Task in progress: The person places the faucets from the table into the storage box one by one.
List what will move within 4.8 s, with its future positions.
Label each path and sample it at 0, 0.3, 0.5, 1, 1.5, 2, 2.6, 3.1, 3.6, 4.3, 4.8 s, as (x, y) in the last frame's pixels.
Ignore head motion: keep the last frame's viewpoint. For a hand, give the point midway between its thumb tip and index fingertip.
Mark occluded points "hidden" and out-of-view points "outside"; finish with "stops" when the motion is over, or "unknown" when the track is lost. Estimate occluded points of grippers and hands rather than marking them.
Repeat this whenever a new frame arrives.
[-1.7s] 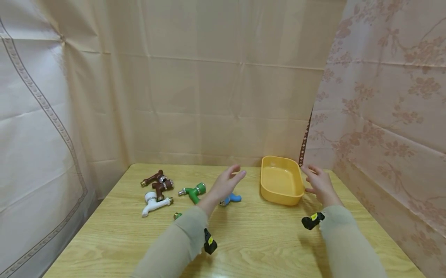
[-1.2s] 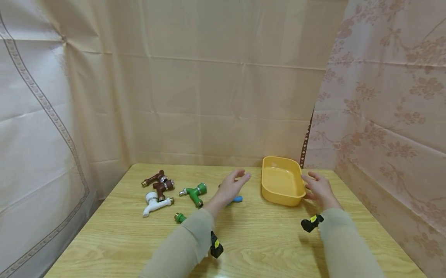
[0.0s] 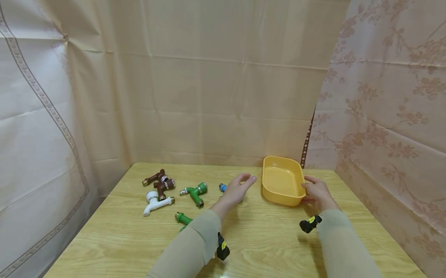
yellow plastic storage box: (284, 181) (283, 181) (283, 182) (281, 183) (276, 185) (271, 187) (269, 189) (268, 191) (267, 195) (269, 198) (269, 203)
left hand: (254, 175) (254, 175) (253, 175) (249, 176) (247, 176) (244, 176) (241, 182) (237, 187) (233, 192) (229, 197) (227, 200)
right hand: (305, 180) (304, 181) (304, 181) (302, 183) (297, 184) (292, 186) (289, 188) (289, 190) (288, 193) (290, 197) (291, 201)

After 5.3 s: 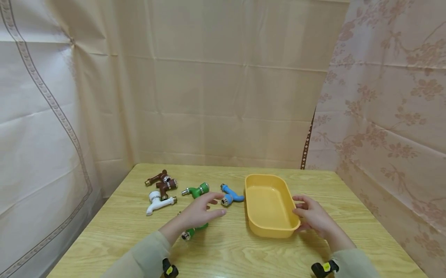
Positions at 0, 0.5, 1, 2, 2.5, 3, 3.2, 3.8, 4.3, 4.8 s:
left hand: (226, 203) (222, 205) (218, 200) (196, 181) (183, 177) (173, 178) (170, 179) (163, 185) (160, 193) (160, 195)

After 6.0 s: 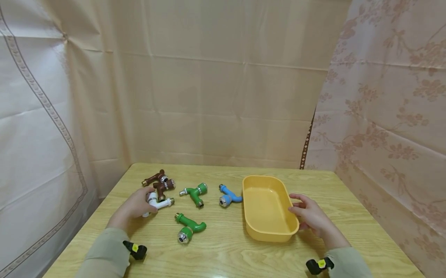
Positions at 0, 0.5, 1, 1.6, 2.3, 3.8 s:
white plastic faucet: (157, 203) (156, 203) (154, 201) (155, 194) (161, 187) (187, 187)
left hand: (157, 200) (156, 200) (154, 197) (155, 190) (161, 182) (188, 182)

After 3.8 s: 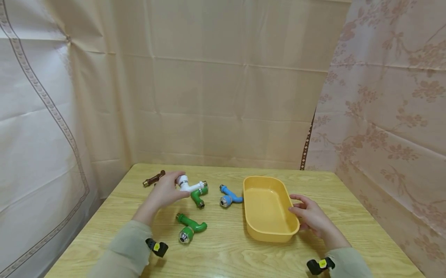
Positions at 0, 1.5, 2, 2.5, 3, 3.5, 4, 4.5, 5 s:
white plastic faucet: (188, 186) (219, 187) (233, 191) (247, 195) (258, 200) (265, 206) (268, 214) (269, 221) (267, 226)
left hand: (189, 183) (219, 183) (233, 186) (247, 190) (257, 196) (264, 202) (266, 210) (269, 217) (273, 215)

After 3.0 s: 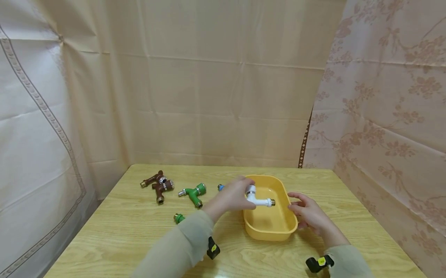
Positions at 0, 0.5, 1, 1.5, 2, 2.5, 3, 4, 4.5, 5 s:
white plastic faucet: (256, 199) (263, 206) (266, 213) (268, 220) (266, 225) stops
left hand: (256, 195) (262, 201) (265, 209) (267, 216) (272, 214) (270, 209) (267, 203) (244, 181) (230, 173) (216, 166)

